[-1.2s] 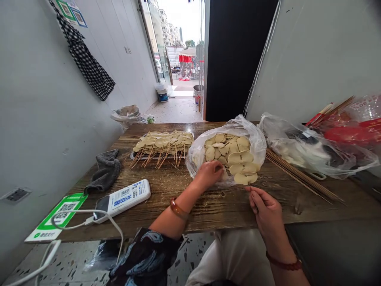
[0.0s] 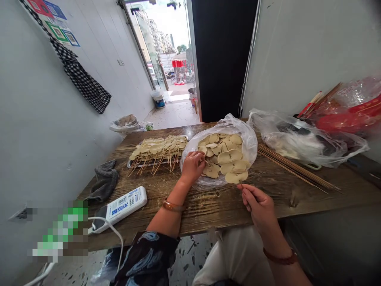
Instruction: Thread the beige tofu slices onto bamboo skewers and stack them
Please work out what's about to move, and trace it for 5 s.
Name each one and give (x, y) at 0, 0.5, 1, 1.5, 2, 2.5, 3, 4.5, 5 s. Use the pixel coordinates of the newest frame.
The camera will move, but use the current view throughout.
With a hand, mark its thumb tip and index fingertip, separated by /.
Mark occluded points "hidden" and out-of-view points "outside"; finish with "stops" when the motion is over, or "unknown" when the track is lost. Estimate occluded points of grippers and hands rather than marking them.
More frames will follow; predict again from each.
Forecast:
bamboo skewer loaded with tofu slices: (234, 167) (234, 167) (227, 173) (221, 178) stops
left hand: (203, 162)/(206, 162) (202, 155)/(201, 152) (203, 159)/(202, 157) (199, 157)/(198, 153) (199, 156)/(199, 154) (202, 158)/(202, 156) (201, 156)/(200, 156) (205, 159)/(205, 158) (205, 160)/(205, 159)
right hand: (243, 190)/(238, 186) (243, 190)/(239, 186) (237, 194)/(232, 191) (233, 198)/(228, 195) stops

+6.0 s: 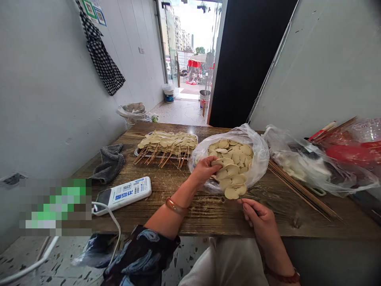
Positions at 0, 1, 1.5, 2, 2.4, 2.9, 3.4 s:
bamboo skewer loaded with tofu slices: (233, 183) (216, 173) (216, 173) (216, 171) (221, 169) (227, 165) (229, 166)
beige tofu slice: (219, 163) (206, 155) (207, 155) (207, 155) (216, 154) hidden hidden
left hand: (225, 166)/(221, 164) (212, 154)/(218, 153) (214, 155)/(219, 155) (214, 155)/(218, 152) (211, 151)/(221, 152) (232, 174)/(231, 168) (232, 173)/(231, 168)
right hand: (243, 204)/(237, 201) (222, 195)/(218, 193) (222, 194)/(217, 192) (220, 189)/(216, 187) (226, 189)/(222, 186) (232, 186)/(226, 186) (232, 186)/(226, 188)

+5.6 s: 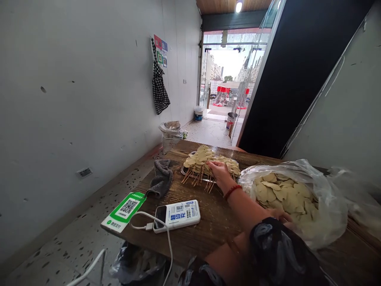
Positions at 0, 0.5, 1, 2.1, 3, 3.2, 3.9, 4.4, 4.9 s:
thin bamboo skewer: hidden hidden hidden hidden outside outside outside (334, 274) (338, 280)
right hand: (205, 160)/(206, 165) (197, 169)/(196, 171) (268, 193)/(262, 192) (367, 245)/(369, 252) outside outside (331, 259)/(316, 252) (331, 261)/(320, 255) (331, 261)/(318, 248)

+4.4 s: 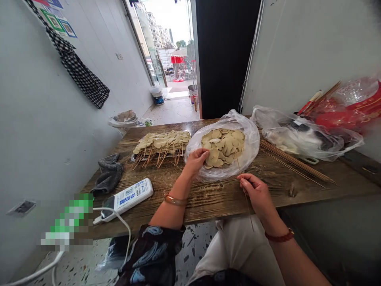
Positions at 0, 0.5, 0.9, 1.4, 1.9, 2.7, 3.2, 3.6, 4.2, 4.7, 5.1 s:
thin bamboo skewer: (243, 187) (246, 189) (245, 188) (247, 189) (248, 187) (249, 188) (247, 185) (247, 185) (251, 165) (233, 165) (231, 174)
oval beige tofu slice: hidden hidden hidden hidden hidden hidden hidden hidden (207, 147) (214, 149) (214, 155)
left hand: (212, 152)/(210, 154) (222, 168)/(224, 169) (210, 158)/(213, 158) (214, 159)/(217, 160) (216, 157)/(217, 159) (208, 169)/(213, 168) (208, 155)/(207, 156) (205, 158)/(209, 159) (208, 151)/(208, 149) (213, 148)/(212, 149) (215, 158)/(213, 150)
right hand: (241, 179)/(238, 179) (242, 180)/(238, 175) (242, 179)/(238, 175) (243, 179)/(237, 175) (244, 179)/(238, 175) (246, 180)/(239, 176) (246, 181)/(239, 176) (245, 181)/(239, 176) (245, 150)/(239, 148) (236, 167)/(230, 165) (231, 175)/(226, 174)

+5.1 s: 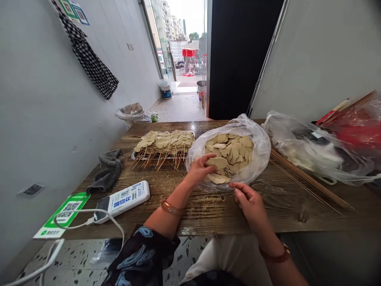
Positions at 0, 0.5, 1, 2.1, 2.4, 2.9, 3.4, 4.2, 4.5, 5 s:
thin bamboo skewer: (234, 187) (228, 190) (228, 189) (228, 186) stops
left hand: (218, 168)/(217, 158) (215, 163)/(214, 161) (214, 165)/(214, 161) (213, 171)/(212, 166) (215, 165)/(211, 161) (214, 164)/(211, 161) (217, 169)/(216, 166) (216, 165)/(214, 165) (216, 166)/(213, 167) (219, 169)/(217, 168)
right hand: (234, 189)/(229, 185) (229, 196)/(222, 188) (230, 195)/(223, 186) (232, 195)/(225, 186) (231, 195)/(224, 187) (231, 195)/(225, 186) (231, 194)/(224, 186) (230, 196)/(223, 187) (230, 197)/(222, 188) (231, 195)/(225, 186)

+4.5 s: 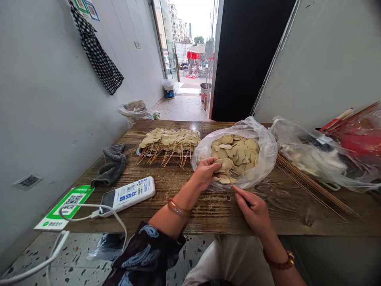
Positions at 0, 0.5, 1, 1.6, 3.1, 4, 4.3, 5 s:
thin bamboo skewer: (232, 185) (234, 184) (233, 184) (237, 184) (244, 183) (248, 182) (247, 182) (233, 188)
oval beige tofu slice: (224, 164) (228, 166) (228, 165) (236, 171) (241, 175) (246, 173) (246, 174) (230, 182)
left hand: (225, 164)/(221, 165) (229, 167)/(225, 167) (226, 167)/(224, 166) (234, 175)/(230, 175) (233, 167)/(233, 168) (224, 156)/(225, 154) unknown
right hand: (237, 196)/(230, 187) (239, 194)/(232, 185) (238, 194)/(231, 185) (240, 191)/(234, 184) (247, 188)/(241, 185) (252, 186)/(242, 181) (252, 186)/(242, 182) (237, 193)/(231, 192)

